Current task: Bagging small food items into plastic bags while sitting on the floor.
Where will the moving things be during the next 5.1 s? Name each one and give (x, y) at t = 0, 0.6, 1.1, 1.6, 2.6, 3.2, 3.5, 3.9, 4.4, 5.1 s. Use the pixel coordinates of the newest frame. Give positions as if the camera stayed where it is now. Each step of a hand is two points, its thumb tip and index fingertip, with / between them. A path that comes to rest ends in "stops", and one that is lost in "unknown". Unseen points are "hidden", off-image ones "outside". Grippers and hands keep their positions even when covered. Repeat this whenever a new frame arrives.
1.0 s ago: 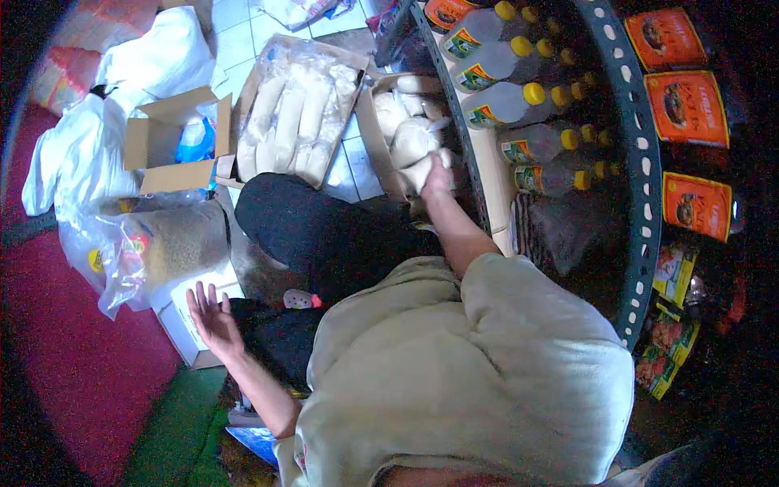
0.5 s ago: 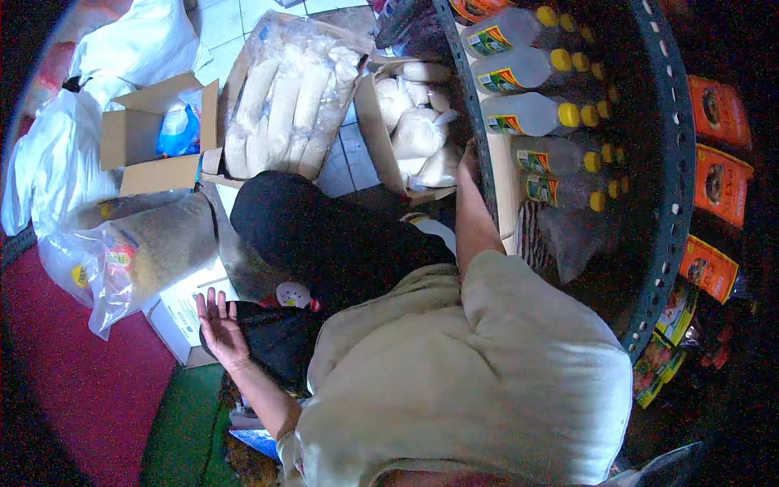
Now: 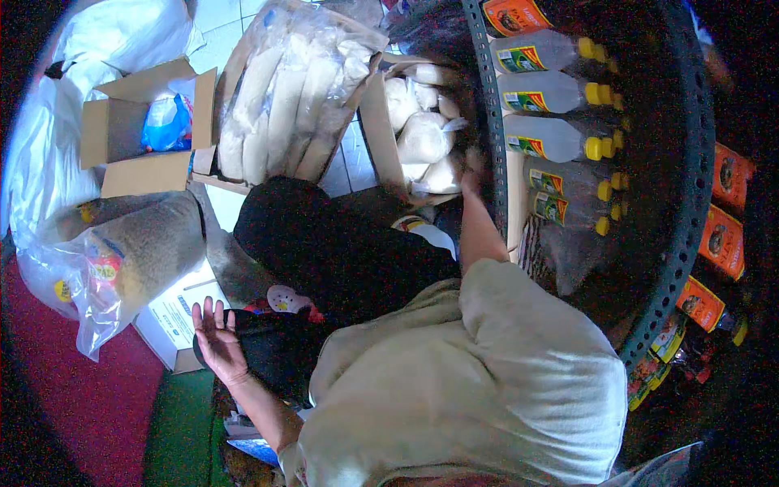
knotted small plastic bag of white granules: (475, 158) (467, 119) hidden hidden hidden hidden hidden hidden hidden hidden
open clear plastic bag of pale granules: hidden hidden hidden (293, 112) (257, 247) (336, 378) (330, 367) (361, 367) (344, 458) (319, 327)
left hand: (195, 333)/(196, 304) (196, 331)/(196, 302) (199, 332)/(200, 302) (206, 348)/(202, 314) (225, 315)/(164, 273) (314, 402)/(290, 384) (324, 377)/(308, 365) (352, 369)/(309, 312) outside/(294, 475) outside/(328, 450)
right hand: (470, 152)/(482, 146) (455, 121)/(464, 107) (313, 126)/(297, 109) (287, 140)/(271, 129) (243, 181)/(237, 155) (381, 358)/(382, 339) (330, 360)/(305, 326) (336, 386)/(316, 384) (451, 142)/(366, 109) (373, 190)/(265, 215)

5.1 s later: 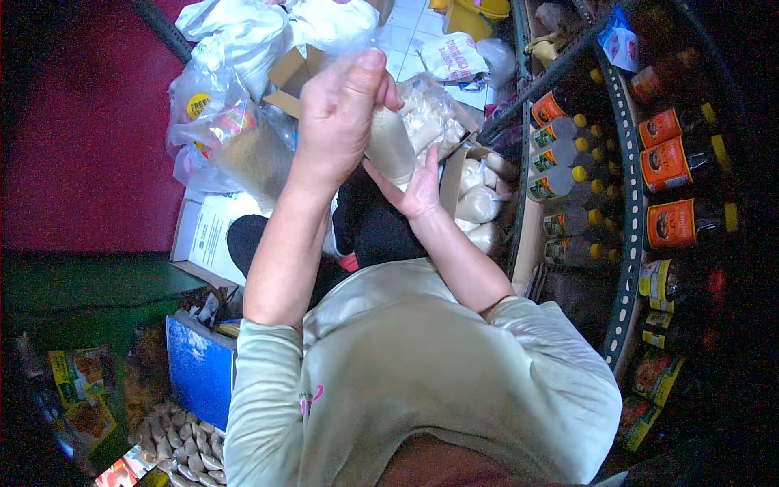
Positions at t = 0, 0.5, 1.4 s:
open clear plastic bag of pale granules: (389, 144) (394, 164) (374, 178)
left hand: (376, 69)/(387, 106) (391, 100)/(392, 128) (392, 166)/(391, 129)
right hand: (438, 139)/(383, 125) (432, 131)/(379, 123) (383, 141)/(385, 132)

